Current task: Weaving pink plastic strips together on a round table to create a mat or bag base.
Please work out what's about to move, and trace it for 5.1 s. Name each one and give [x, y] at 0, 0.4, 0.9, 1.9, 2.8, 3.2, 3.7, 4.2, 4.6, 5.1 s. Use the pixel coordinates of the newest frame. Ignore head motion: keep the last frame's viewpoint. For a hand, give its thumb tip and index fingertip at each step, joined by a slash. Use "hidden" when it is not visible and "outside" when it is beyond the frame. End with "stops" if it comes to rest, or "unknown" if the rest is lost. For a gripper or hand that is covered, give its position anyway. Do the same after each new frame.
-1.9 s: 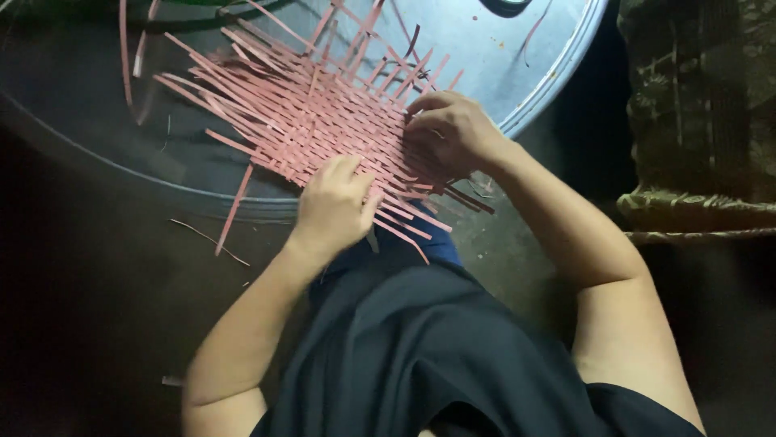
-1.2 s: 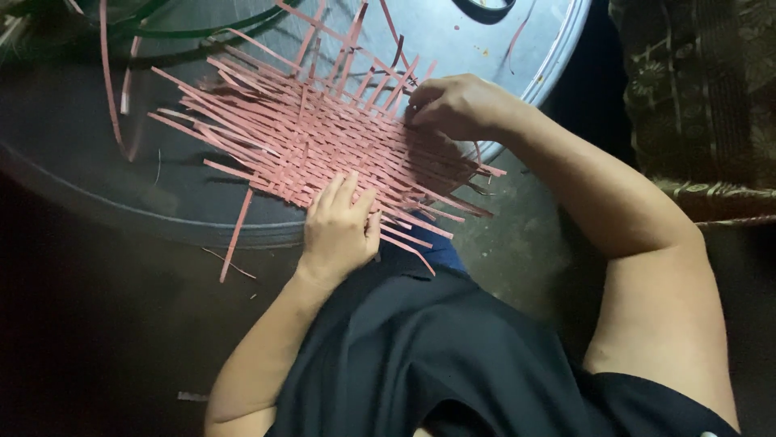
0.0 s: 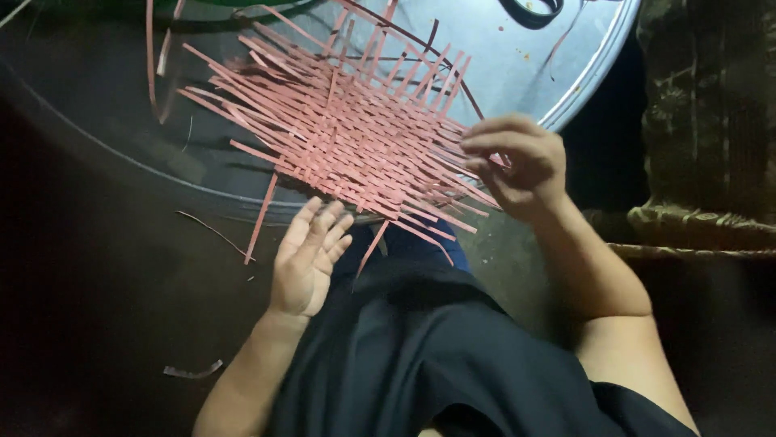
pink woven plastic strip mat: [349, 140] [358, 132] [368, 106] [378, 112] [358, 116] [351, 121] [351, 114] [359, 117] [354, 114] [392, 103]
left hand: [319, 221]/[320, 202] [334, 178]/[341, 186] [359, 162]/[362, 159] [387, 172]/[389, 161] [398, 180]/[394, 179] [379, 191]/[370, 177] [387, 177]/[359, 154] [341, 177]/[361, 169] [376, 198]/[379, 194] [376, 154]/[384, 147]
right hand: [457, 159]/[455, 151] [417, 194]/[416, 184] [441, 171]/[437, 167] [367, 166]/[374, 162] [373, 160]/[369, 151] [410, 176]/[424, 162] [411, 162]/[412, 161] [373, 184]/[371, 178] [382, 164]/[387, 164] [408, 151]/[415, 154]

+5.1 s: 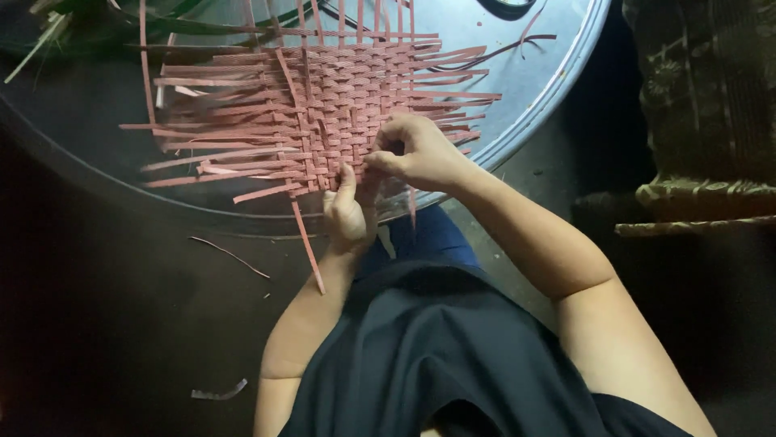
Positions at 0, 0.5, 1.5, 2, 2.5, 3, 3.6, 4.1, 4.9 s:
pink woven plastic strip mat: [342, 119] [372, 143] [350, 147] [354, 143] [299, 153] [292, 135] [290, 136] [285, 121] [297, 143]
left hand: [347, 170]/[353, 160] [388, 182]/[388, 168] [371, 195]/[365, 183] [365, 202]/[359, 191] [321, 200]/[312, 187] [304, 193]/[295, 183] [316, 195]/[307, 183] [331, 157]/[337, 169] [345, 175]/[356, 201]
right hand: [368, 158]/[376, 159] [403, 171]/[414, 170] [385, 175]/[385, 172] [379, 175]/[381, 168] [336, 180]/[340, 173] [384, 161]/[385, 152] [366, 146]/[358, 143] [360, 140]/[363, 134] [367, 156]/[371, 151]

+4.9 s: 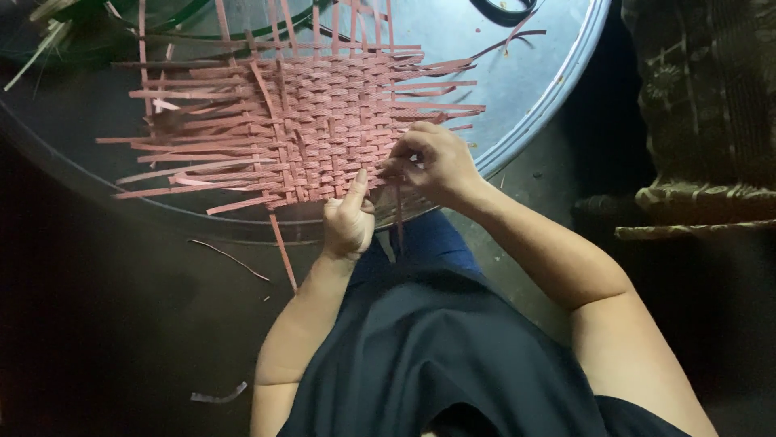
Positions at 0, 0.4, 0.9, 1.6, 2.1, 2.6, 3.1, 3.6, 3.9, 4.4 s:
pink woven plastic strip mat: [330, 126] [324, 132] [314, 122] [318, 128] [326, 115] [347, 126] [300, 131] [322, 136] [314, 139] [312, 132]
left hand: [362, 174]/[365, 203] [345, 202]/[344, 200] [349, 172]/[334, 152] [348, 184]/[330, 165] [351, 174]/[333, 154] [372, 186]/[355, 169] [341, 191]/[325, 175] [350, 185]/[327, 161] [346, 190]/[326, 168] [345, 183]/[332, 160]
right hand: [394, 163]/[399, 160] [407, 174]/[410, 158] [398, 187]/[411, 161] [419, 182]/[418, 180] [404, 154]/[401, 159] [407, 158]/[412, 158] [395, 168]/[394, 163] [393, 174]/[403, 164] [387, 184]/[398, 175] [387, 180]/[391, 156]

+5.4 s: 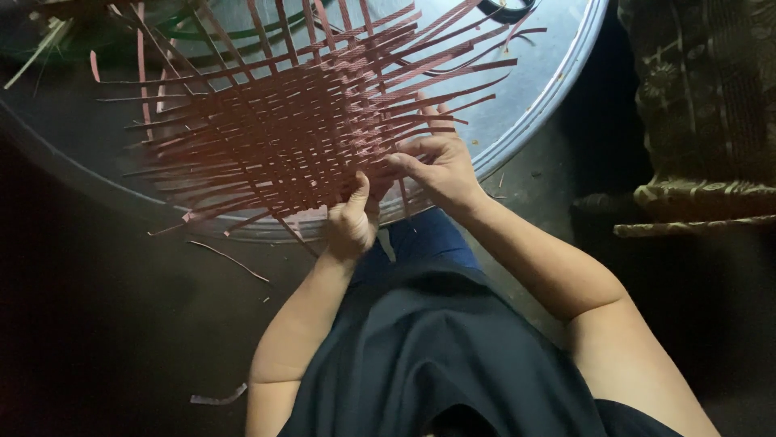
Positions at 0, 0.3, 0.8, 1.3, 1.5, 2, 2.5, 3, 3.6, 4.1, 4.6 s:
pink woven plastic strip mat: [309, 131] [320, 130] [328, 131] [340, 100] [324, 126] stops
left hand: [363, 177]/[353, 158] [363, 172]/[350, 152] [362, 194]/[350, 180] [371, 139]/[383, 157] [350, 199]/[360, 179] [387, 176]/[389, 152] [385, 174]/[388, 154] [394, 176]/[392, 155] [394, 179]/[394, 156] [387, 181]/[392, 155] [368, 159]/[372, 145]
right hand: [378, 157]/[382, 152] [377, 158]/[383, 158] [434, 158]/[443, 133] [395, 209]/[401, 136] [386, 221]/[389, 154] [383, 225]/[392, 156] [432, 163]/[431, 134] [453, 138]/[453, 132] [453, 123]/[447, 92] [425, 110]/[404, 112] [378, 125]/[382, 138]

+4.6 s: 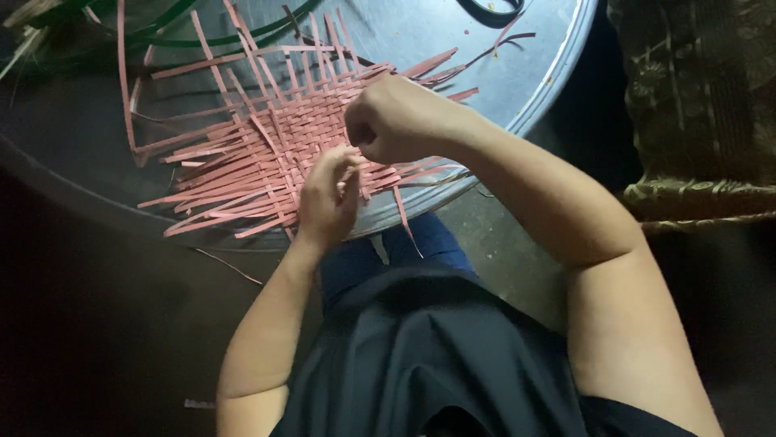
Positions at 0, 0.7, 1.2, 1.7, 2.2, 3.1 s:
pink woven plastic strip mat: [318, 142] [318, 142] [318, 142] [318, 142] [309, 119] [326, 150]
left hand: [358, 170]/[362, 157] [357, 170]/[356, 161] [353, 169]/[356, 160] [351, 166]/[352, 159] [361, 182]/[374, 174] [356, 181]/[362, 196]
right hand: [366, 137]/[371, 149] [379, 97]/[377, 102] [415, 147]/[412, 116] [384, 161]/[379, 162] [391, 100]/[386, 88] [383, 153]/[382, 151]

